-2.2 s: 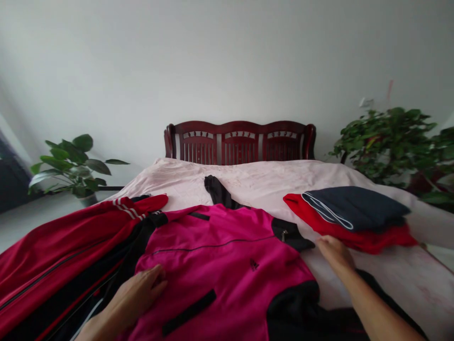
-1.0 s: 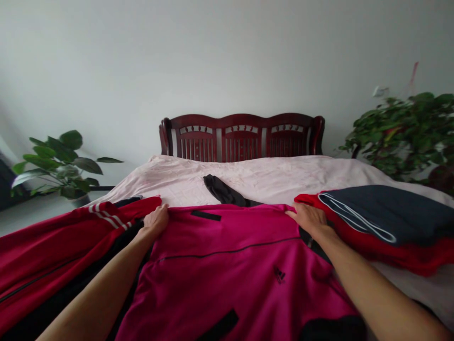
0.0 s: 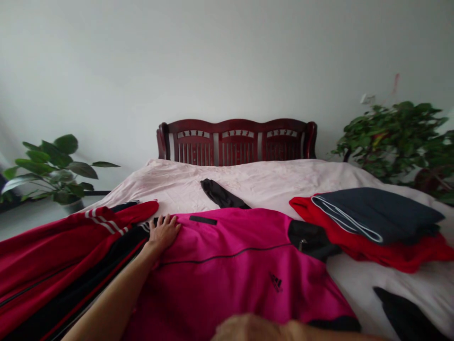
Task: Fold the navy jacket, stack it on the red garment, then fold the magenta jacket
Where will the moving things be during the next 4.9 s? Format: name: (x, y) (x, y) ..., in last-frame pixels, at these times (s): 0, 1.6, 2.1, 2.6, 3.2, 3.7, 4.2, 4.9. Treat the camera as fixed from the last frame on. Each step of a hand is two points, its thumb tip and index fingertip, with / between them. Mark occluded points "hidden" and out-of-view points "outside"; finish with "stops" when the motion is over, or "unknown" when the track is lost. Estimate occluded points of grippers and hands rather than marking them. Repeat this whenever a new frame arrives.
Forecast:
magenta jacket with black sleeves: (227, 263) (228, 268) (232, 261) (230, 267) (229, 281) hidden hidden (226, 266)
left hand: (180, 223)/(177, 216) (219, 203)/(216, 205) (272, 211)/(281, 204) (236, 235)/(242, 233) (289, 204)/(298, 197) unknown
right hand: outside (226, 240)/(228, 243) (256, 204)/(251, 197) (273, 239)/(271, 233) (284, 283)/(272, 279) unknown

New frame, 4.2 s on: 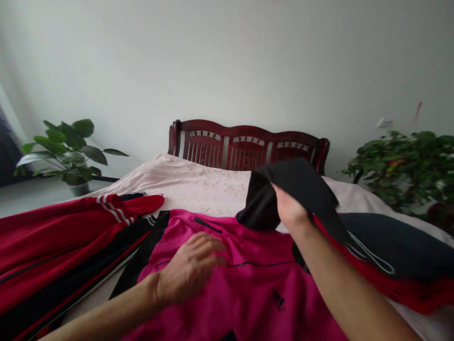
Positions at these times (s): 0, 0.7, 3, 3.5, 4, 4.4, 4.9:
magenta jacket with black sleeves: hidden (226, 273) (226, 290) (228, 284) (232, 297) stops
left hand: (215, 265)/(233, 263) (167, 234)/(168, 225) (120, 286)/(125, 277) (148, 296)/(150, 268) unknown

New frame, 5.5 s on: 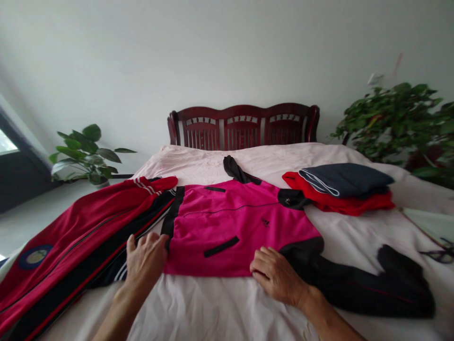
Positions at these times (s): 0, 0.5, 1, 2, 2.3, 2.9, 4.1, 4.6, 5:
left hand: (165, 246)/(170, 239) (204, 246)/(201, 231) (209, 226)/(206, 213) (207, 224)/(207, 210) (215, 229)/(217, 219) (209, 222)/(209, 213) (171, 227)/(173, 222) (187, 213)/(190, 210) (205, 233)/(208, 218)
right hand: (255, 271)/(256, 275) (255, 261)/(259, 272) (255, 223)/(259, 211) (398, 259)/(423, 257) (389, 239)/(391, 229) (306, 229)/(299, 230) (297, 191)/(294, 189) (283, 197)/(282, 203) (280, 199)/(282, 201)

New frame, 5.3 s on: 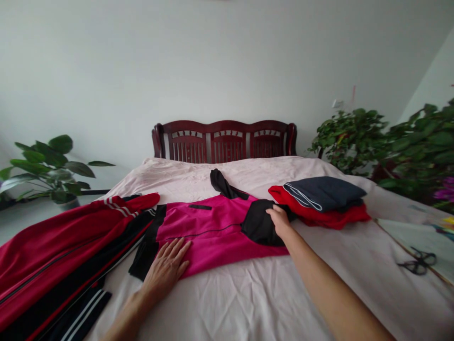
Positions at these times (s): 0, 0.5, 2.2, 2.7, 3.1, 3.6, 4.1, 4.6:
left hand: (188, 262)/(192, 243) (191, 248)/(189, 231) unknown
right hand: (261, 209)/(261, 207) (272, 243)/(260, 232) (277, 254)/(264, 242) (261, 230)/(255, 229) (252, 234)/(246, 236) (243, 236)/(242, 237) (249, 226)/(246, 228) (250, 218)/(254, 226)

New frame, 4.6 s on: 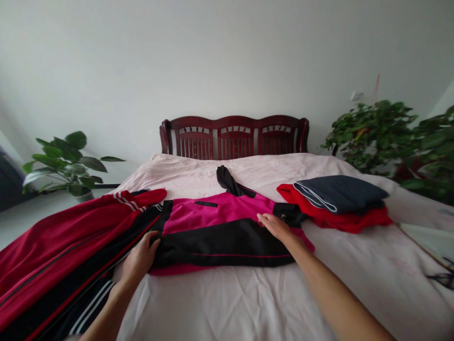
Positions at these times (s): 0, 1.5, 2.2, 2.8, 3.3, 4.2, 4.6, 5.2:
magenta jacket with black sleeves: (223, 232) (224, 231) (222, 231) (224, 232) (223, 227) (232, 258) (232, 257) (228, 253)
left hand: (158, 239)/(157, 234) (176, 256)/(181, 241) (184, 254)/(183, 239) (164, 271)/(175, 249) (155, 253)/(172, 243) (205, 289)/(211, 263) (172, 274)/(174, 265) (186, 228)/(184, 225)
right hand: (257, 217)/(261, 225) (285, 228)/(283, 232) (272, 228)/(269, 222) (286, 241)/(279, 231) (291, 239)/(278, 237) (243, 281)/(234, 254) (267, 263)/(258, 248) (249, 220)/(250, 211)

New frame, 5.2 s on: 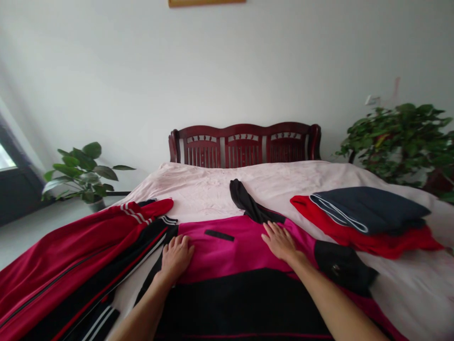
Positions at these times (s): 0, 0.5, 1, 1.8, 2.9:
left hand: (192, 244)/(190, 240) (181, 222)/(168, 225) (172, 229)/(173, 220) (176, 223)/(175, 220) (205, 238)/(203, 225)
right hand: (261, 236)/(262, 225) (265, 234)/(266, 224) (266, 234)/(266, 224) (234, 229)/(233, 219) (244, 201)/(247, 200)

